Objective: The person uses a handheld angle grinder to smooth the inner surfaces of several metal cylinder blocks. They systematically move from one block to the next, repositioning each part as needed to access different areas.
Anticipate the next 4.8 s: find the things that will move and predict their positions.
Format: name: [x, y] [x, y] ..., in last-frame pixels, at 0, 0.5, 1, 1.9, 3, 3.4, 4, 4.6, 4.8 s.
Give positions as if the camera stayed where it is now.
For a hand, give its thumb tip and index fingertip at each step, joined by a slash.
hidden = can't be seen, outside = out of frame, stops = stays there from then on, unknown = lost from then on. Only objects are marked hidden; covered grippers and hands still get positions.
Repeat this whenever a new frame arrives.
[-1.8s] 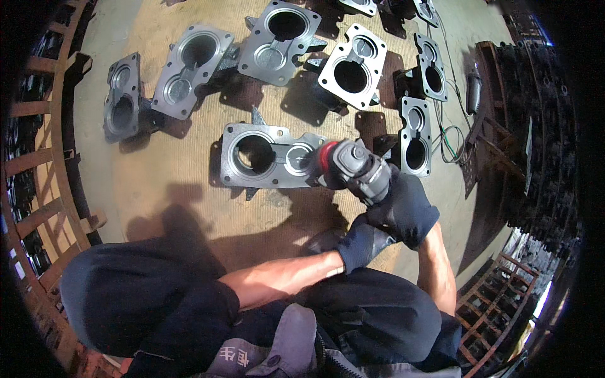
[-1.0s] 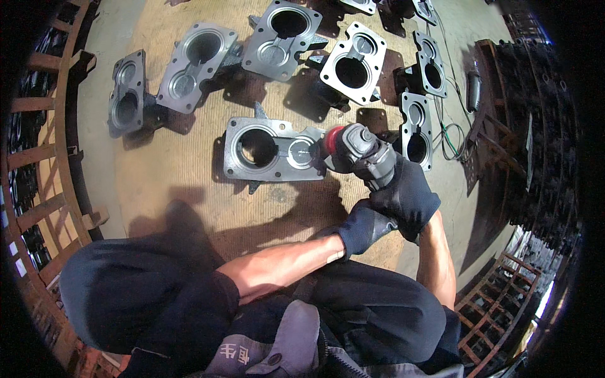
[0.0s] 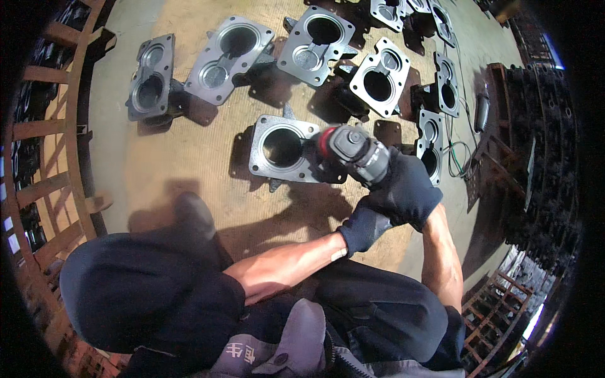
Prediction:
angle grinder with red brush: [369, 163] [349, 147] [364, 150] [324, 134] [314, 153] [311, 173] [347, 190] [324, 180] [371, 191]
left hand: [400, 210]/[404, 199] [380, 176]/[383, 169] [401, 198]/[402, 185] [360, 161]/[377, 154] [366, 201]/[364, 179] [354, 212]/[355, 196] [388, 234]/[389, 217] [364, 232]/[368, 220] [401, 242]/[404, 226]
right hand: [372, 193]/[383, 164] [354, 181]/[362, 151] [363, 179]/[372, 151] [325, 156]/[334, 130] [324, 180]/[330, 155] [324, 200]/[331, 173] [359, 217]/[365, 191] [340, 202]/[341, 177] [378, 219]/[387, 194]

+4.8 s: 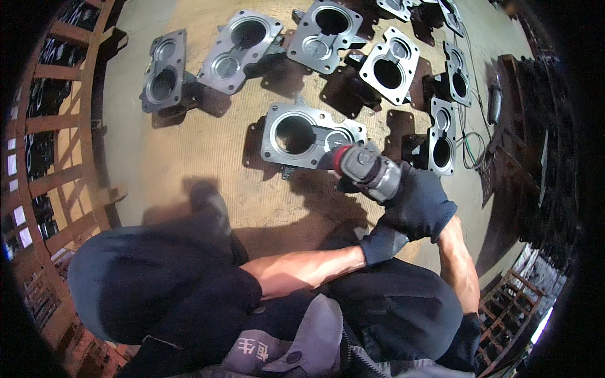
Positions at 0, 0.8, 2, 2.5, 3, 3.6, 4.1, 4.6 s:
angle grinder with red brush: [382, 179] [380, 182] [342, 137] [336, 140] [338, 142] [376, 131] [341, 141] [407, 138]
left hand: [413, 232]/[416, 215] [412, 220]/[414, 206] [391, 162]/[399, 154] [397, 167]/[401, 156] [405, 169]/[405, 157] [426, 167]/[426, 151] [399, 176]/[403, 156] [377, 209]/[377, 189]
right hand: [389, 205]/[397, 180] [383, 213]/[391, 183] [362, 163]/[354, 134] [364, 154]/[354, 126] [368, 155]/[356, 127] [385, 153]/[380, 126] [362, 158]/[354, 131] [392, 163]/[395, 134]

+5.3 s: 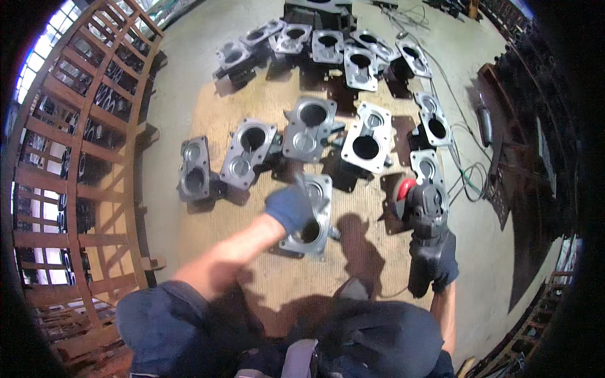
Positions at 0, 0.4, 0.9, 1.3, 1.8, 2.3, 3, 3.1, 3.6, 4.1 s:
angle grinder with red brush: [429, 225] [409, 232] [406, 237] [369, 242] [360, 239] [363, 241] [355, 242] [346, 244] [329, 238] [329, 233]
left hand: [328, 203]/[297, 192] [290, 227]/[313, 213] [333, 291]/[328, 276] [393, 283]/[394, 270] [390, 282]/[391, 268] [390, 283]/[392, 270] [389, 284]/[390, 265] [385, 283]/[385, 261] [374, 267]/[372, 243] [370, 257]/[370, 238]
right hand: [409, 247]/[414, 230] [398, 255]/[403, 237] [395, 260]/[401, 239] [364, 267]/[375, 244] [361, 266]/[369, 242] [357, 267]/[371, 243] [347, 270]/[360, 244] [341, 270]/[352, 244] [334, 264]/[335, 237] [327, 259]/[330, 229]

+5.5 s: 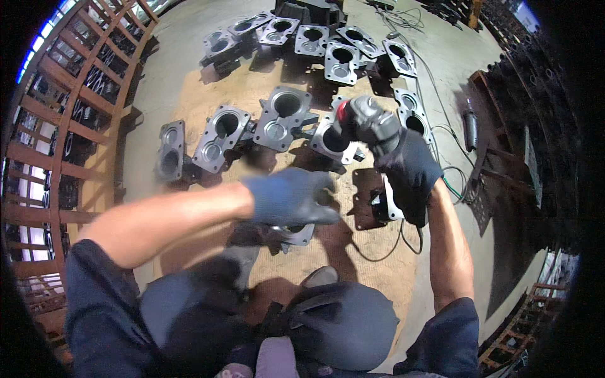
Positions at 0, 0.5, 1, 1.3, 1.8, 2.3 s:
angle grinder with red brush: [384, 138] [399, 124] [348, 136] [347, 154] [339, 140] [342, 114]
left hand: [333, 217]/[327, 196] [426, 198]/[428, 178] [392, 180]/[401, 177] [385, 206]/[393, 199] [380, 187]/[386, 182] [374, 167]/[381, 163]
right hand: [379, 157]/[380, 142] [391, 146]/[390, 130] [336, 145]/[345, 133] [344, 167]/[350, 149] [334, 153]/[343, 141] [338, 129]/[344, 119]

